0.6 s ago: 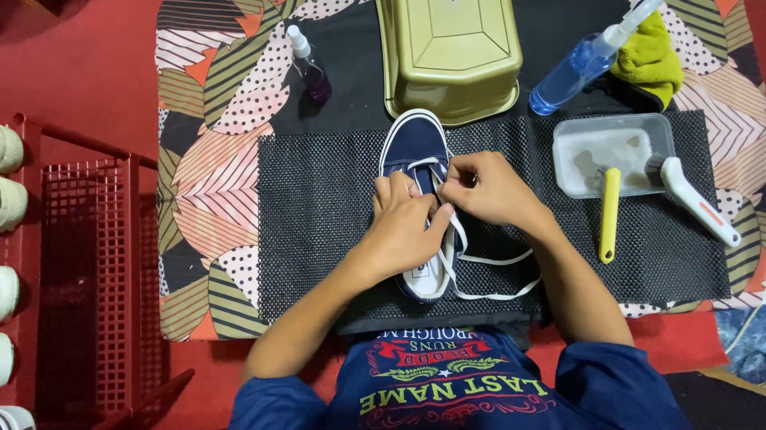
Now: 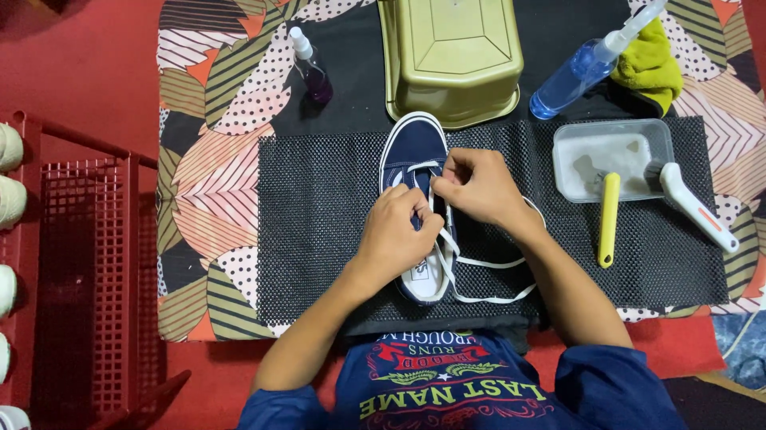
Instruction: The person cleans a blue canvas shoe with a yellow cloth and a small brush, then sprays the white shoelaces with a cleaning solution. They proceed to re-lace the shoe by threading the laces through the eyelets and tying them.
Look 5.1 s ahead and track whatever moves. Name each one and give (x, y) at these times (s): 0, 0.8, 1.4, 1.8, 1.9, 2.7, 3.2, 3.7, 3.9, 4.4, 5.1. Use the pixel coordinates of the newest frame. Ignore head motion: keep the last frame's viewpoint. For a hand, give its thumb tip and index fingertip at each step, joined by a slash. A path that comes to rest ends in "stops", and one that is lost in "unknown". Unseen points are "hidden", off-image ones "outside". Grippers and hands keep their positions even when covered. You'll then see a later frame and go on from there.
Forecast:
white shoelace: (450, 239) (435, 238) (435, 240) (439, 243) (439, 242) (435, 241) (436, 245) (436, 245) (436, 245) (436, 245) (441, 251)
left hand: (430, 217)/(416, 223) (405, 222)/(388, 221) (418, 185)/(400, 170) (427, 178)/(404, 150) (426, 176)/(403, 142) (410, 187)/(391, 168) (419, 199)/(409, 188) (407, 211)/(397, 182) (406, 210)/(398, 178) (400, 208)/(398, 180) (409, 233)/(403, 178)
right hand: (437, 183)/(449, 185) (439, 177)/(452, 181) (439, 193)/(451, 190) (439, 191)/(450, 190) (439, 191)/(450, 190) (442, 189)/(453, 190) (444, 185)/(454, 192) (445, 186)/(453, 190) (443, 189)/(449, 185) (448, 192)/(418, 184) (428, 208)/(424, 193)

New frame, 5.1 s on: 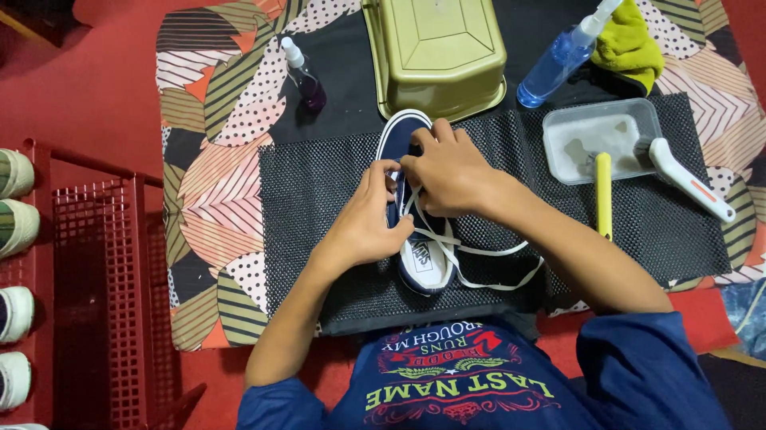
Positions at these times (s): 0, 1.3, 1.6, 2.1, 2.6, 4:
white shoelace: (440, 238) (441, 232) (439, 225) (412, 206) (390, 170) (440, 186)
left hand: (408, 222)/(398, 169) (398, 150)/(395, 159) (384, 154)/(379, 151) (303, 163)/(306, 146) (77, 217)/(64, 190) (384, 133)/(379, 108)
right hand: (426, 198)/(420, 184) (415, 197)/(427, 189) (415, 187)/(430, 184) (492, 125)/(501, 137) (521, 210)/(523, 201) (401, 156)/(394, 141)

